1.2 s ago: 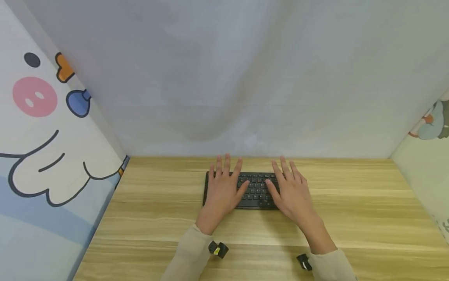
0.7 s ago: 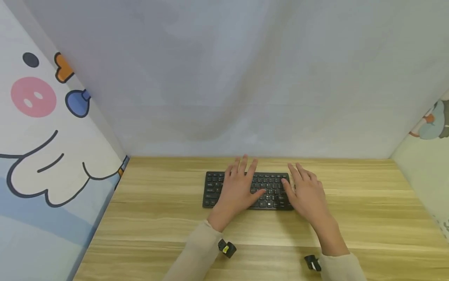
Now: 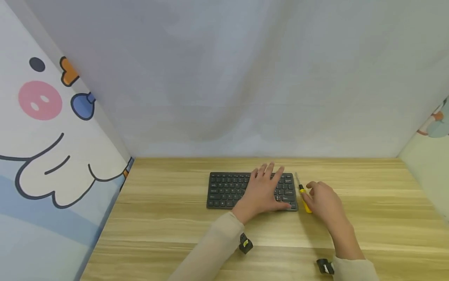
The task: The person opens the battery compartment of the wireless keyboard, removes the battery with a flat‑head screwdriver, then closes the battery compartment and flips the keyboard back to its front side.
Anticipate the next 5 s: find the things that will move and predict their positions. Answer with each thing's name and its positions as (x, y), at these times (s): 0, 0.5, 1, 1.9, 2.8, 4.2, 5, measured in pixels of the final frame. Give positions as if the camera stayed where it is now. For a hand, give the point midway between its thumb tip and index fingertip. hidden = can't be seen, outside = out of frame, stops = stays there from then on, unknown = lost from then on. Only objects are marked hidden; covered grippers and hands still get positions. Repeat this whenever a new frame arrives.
black wireless keyboard: (253, 191) (252, 191) (252, 191) (254, 188) (255, 181) (252, 173) (244, 176)
left hand: (280, 183) (284, 186) (284, 188) (286, 182) (289, 173) (260, 154) (243, 153)

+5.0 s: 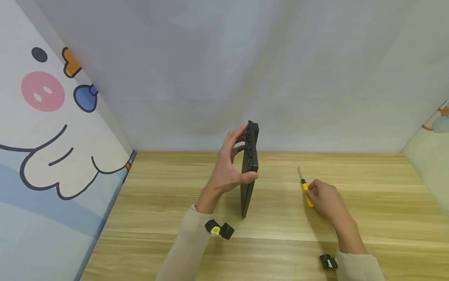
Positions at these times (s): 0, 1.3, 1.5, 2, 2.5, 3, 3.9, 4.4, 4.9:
black wireless keyboard: (249, 168) (255, 168) (255, 168) (254, 168) (251, 168) (248, 170) (246, 174) (243, 177) (242, 181)
left hand: (248, 145) (247, 146) (246, 146) (242, 144) (230, 142) (220, 143) (210, 155) (203, 165) (201, 171)
right hand: (299, 188) (261, 191) (259, 193) (258, 195) (260, 194) (266, 191) (274, 188) unknown

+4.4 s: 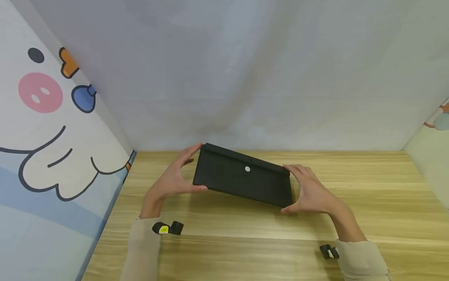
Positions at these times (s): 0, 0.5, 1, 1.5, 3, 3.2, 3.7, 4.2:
black wireless keyboard: (243, 176) (242, 181) (241, 185) stops
left hand: (203, 164) (201, 171) (201, 177) (203, 181) (206, 181) (206, 179) (216, 173) (232, 171)

